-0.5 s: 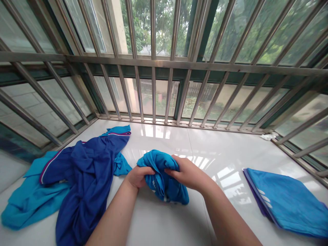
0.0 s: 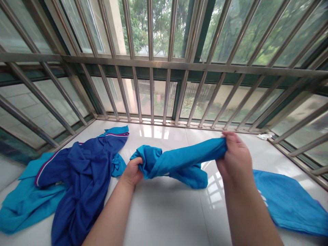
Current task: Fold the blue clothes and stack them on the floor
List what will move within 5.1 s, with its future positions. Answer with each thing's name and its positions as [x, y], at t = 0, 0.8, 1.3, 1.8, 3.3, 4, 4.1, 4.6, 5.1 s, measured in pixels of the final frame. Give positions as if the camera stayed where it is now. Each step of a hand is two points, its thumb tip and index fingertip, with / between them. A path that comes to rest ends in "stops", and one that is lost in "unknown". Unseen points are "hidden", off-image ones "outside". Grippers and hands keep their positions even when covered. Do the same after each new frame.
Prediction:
turquoise shirt with white logo: [177, 163] [167, 179] [200, 161] [197, 182] [122, 157] [94, 172] [92, 172] [79, 181] [79, 181]
shiny blue garment with white marks: [290, 202] [290, 202] [290, 202] [290, 202] [290, 202] [290, 198] [287, 196] [281, 190] [275, 185]
left hand: [145, 161]/[149, 152] [149, 164]/[156, 153] [150, 152]/[150, 146] [162, 183]/[164, 181] [121, 146]/[131, 142] [138, 146]/[137, 145] [126, 146]/[124, 145] [132, 146]/[136, 146] [146, 149]/[151, 150]

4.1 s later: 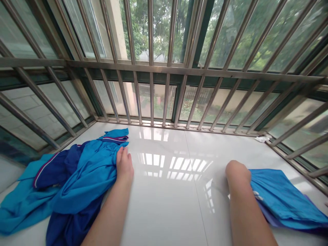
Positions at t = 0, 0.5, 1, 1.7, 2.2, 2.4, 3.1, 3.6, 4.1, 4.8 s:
turquoise shirt with white logo: [92, 174] [80, 182] stops
shiny blue garment with white marks: [283, 197] [277, 191] [271, 186] [232, 166] [166, 165] [161, 170] [175, 174] [164, 181] [161, 183] [163, 175]
left hand: [126, 148]/[124, 147] [132, 148]/[136, 148] [146, 151]/[150, 152] [154, 156]/[156, 155] [158, 168]/[160, 158] [148, 166]/[152, 156] [163, 175]/[166, 179] [157, 177]/[162, 167] [150, 166]/[156, 167] [152, 158]/[152, 160]

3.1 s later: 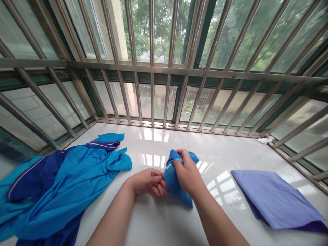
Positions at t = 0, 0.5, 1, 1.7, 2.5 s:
shiny blue garment with white marks: [177, 178] [165, 184] [163, 186] [165, 179] [178, 201]
left hand: [164, 177]/[167, 182] [158, 179]/[163, 169] [151, 168]/[156, 168] [152, 160]/[152, 162] [159, 186]/[167, 159]
right hand: [175, 158]/[174, 156] [155, 187]/[163, 190] [162, 169]/[162, 183] [167, 160]/[172, 175] [174, 171]/[180, 194]

